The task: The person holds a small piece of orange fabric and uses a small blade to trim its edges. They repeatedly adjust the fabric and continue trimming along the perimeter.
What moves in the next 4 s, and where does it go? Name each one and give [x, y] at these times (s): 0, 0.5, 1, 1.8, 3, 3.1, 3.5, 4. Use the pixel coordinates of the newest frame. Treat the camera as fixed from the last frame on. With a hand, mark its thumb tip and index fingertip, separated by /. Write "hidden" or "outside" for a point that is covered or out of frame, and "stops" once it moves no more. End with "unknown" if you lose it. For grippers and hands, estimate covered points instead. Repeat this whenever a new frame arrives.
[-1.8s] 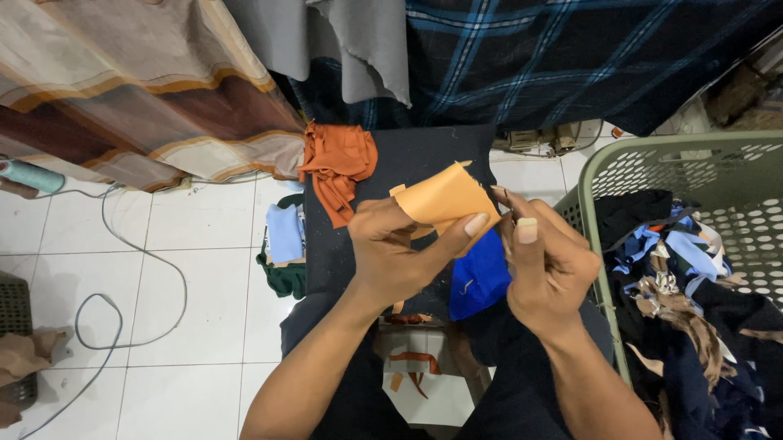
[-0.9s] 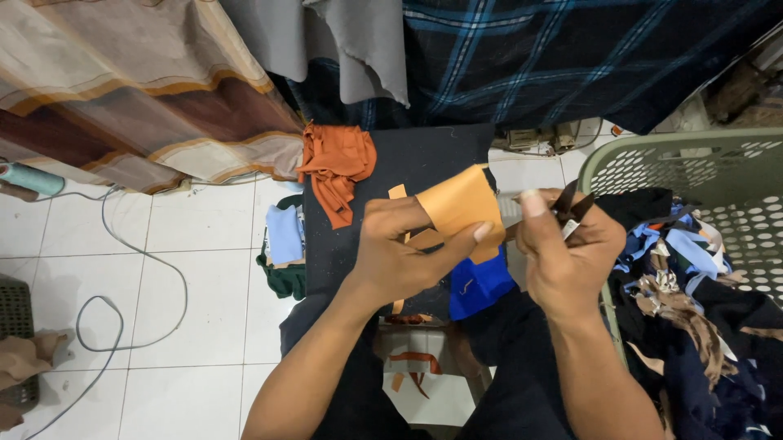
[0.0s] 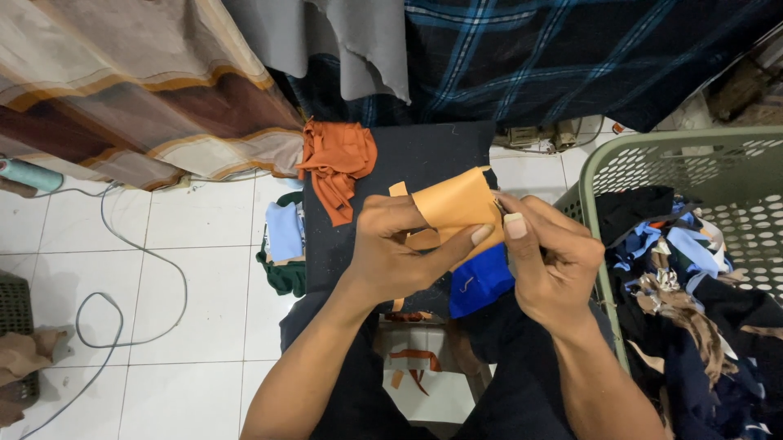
small dark thread snips: [503, 209] [504, 208] [505, 208] [507, 212] [535, 239] [531, 237] [498, 211] [500, 212]
left hand: [478, 234]/[479, 206] [482, 235]/[481, 206] [481, 237]/[481, 207] [487, 243]/[490, 212] [476, 224]/[472, 196] [472, 220]/[467, 193] [477, 222]/[468, 192] [480, 229]/[473, 197]
right hand: [511, 214]/[489, 195] [511, 212]/[490, 197] [515, 211]/[493, 199] [514, 214]/[496, 195] [491, 216]/[488, 233] [502, 207]/[486, 239] [511, 220]/[496, 194] [507, 220]/[503, 193]

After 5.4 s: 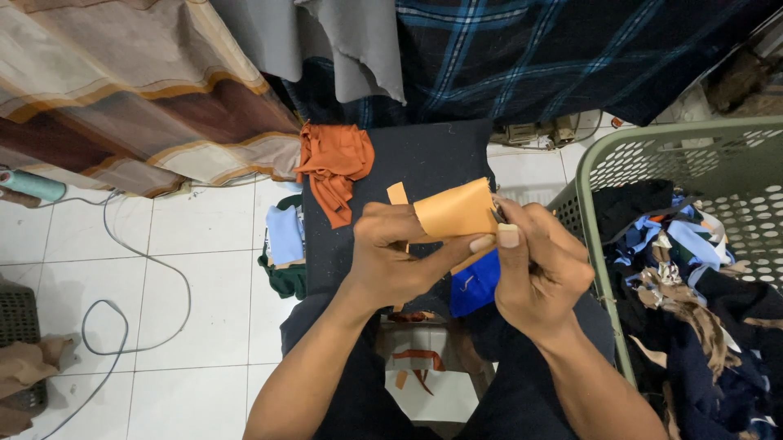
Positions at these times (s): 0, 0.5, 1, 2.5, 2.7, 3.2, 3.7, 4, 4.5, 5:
small dark thread snips: [500, 215] [505, 216] [530, 214] [495, 216] [495, 216] [498, 215] [502, 214] [502, 217] [507, 216] [520, 213]
left hand: [476, 244]/[475, 215] [481, 247]/[478, 214] [480, 244]/[479, 215] [473, 228]/[471, 205] [476, 228]/[472, 204] [479, 231]/[472, 204] [482, 235]/[475, 204] [482, 238]/[475, 205] [485, 243]/[481, 213] [476, 233]/[474, 206]
right hand: [506, 217]/[492, 197] [510, 219]/[497, 202] [529, 221]/[505, 204] [503, 225]/[497, 193] [505, 224]/[500, 193] [506, 220]/[501, 194] [510, 219]/[501, 197] [509, 223]/[498, 199] [517, 224]/[505, 201] [517, 214]/[499, 192]

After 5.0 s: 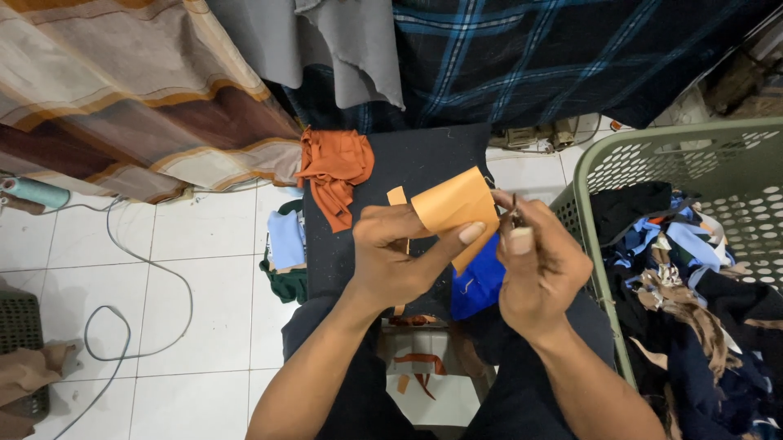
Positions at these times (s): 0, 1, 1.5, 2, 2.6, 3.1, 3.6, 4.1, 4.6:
light orange fabric piece: [459, 208] [438, 197] [446, 202] [447, 202] [444, 199] [447, 202] [450, 205] stops
small dark thread snips: [515, 215] [487, 216] [491, 219] [493, 217] [490, 218] [492, 220] [495, 214] stops
left hand: [472, 235]/[470, 209] [460, 219]/[446, 185] [465, 225]/[452, 193] [461, 229]/[449, 199] [454, 225]/[439, 193] [460, 228]/[443, 196] [467, 229]/[449, 196] [468, 235]/[461, 204] [472, 237]/[466, 206]
right hand: [511, 216]/[495, 195] [497, 229]/[492, 194] [500, 228]/[493, 198] [500, 229]/[491, 202] [500, 227]/[489, 203] [502, 228]/[493, 202] [503, 222]/[492, 201] stops

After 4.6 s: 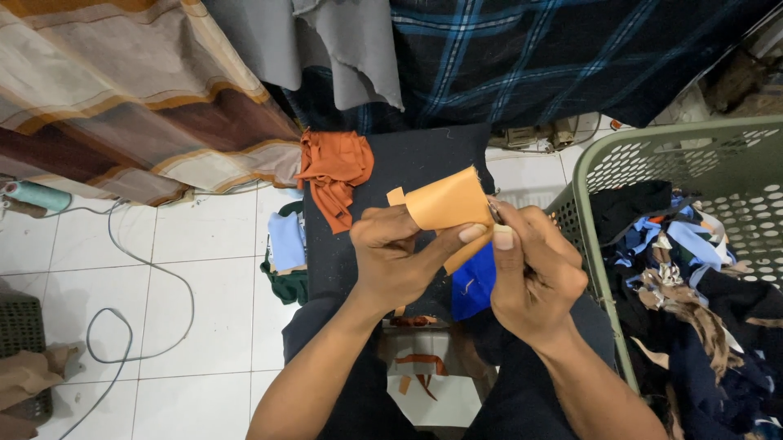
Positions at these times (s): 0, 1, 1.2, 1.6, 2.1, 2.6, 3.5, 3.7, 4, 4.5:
light orange fabric piece: [451, 207] [462, 199] [452, 195] [441, 193] [446, 199] [450, 201] [457, 203] stops
small dark thread snips: [495, 214] [534, 233] [525, 236] [491, 209] [491, 210] [493, 211] [497, 213] stops
left hand: [471, 238]/[464, 206] [484, 246]/[476, 208] [465, 215]/[457, 184] [461, 214]/[449, 176] [460, 225]/[451, 188] [463, 231]/[455, 198] [470, 232]/[464, 201] [473, 236]/[466, 202] stops
right hand: [505, 222]/[494, 198] [481, 218]/[479, 232] [476, 217]/[478, 225] [509, 217]/[486, 187] [501, 216]/[488, 193] [504, 217]/[491, 194] [507, 220]/[493, 196] [509, 220]/[495, 197] stops

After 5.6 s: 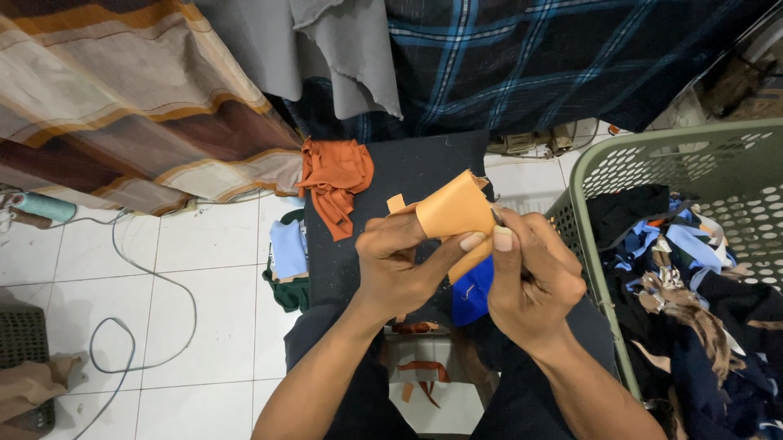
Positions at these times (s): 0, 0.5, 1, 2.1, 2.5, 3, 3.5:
light orange fabric piece: [458, 213] [460, 215] [463, 217] [460, 208] [444, 210] [441, 204] [440, 205]
small dark thread snips: [498, 219] [501, 220] [501, 220] [522, 250] [515, 254] [486, 226] [482, 223]
left hand: [473, 244]/[465, 210] [476, 248]/[469, 216] [479, 251]/[474, 217] [473, 241]/[466, 207] [454, 225]/[444, 193] stops
right hand: [506, 223]/[492, 204] [510, 226]/[493, 205] [510, 225]/[496, 206] [484, 230]/[485, 236] [481, 230]/[475, 226] [502, 228]/[472, 203] [496, 225]/[465, 211]

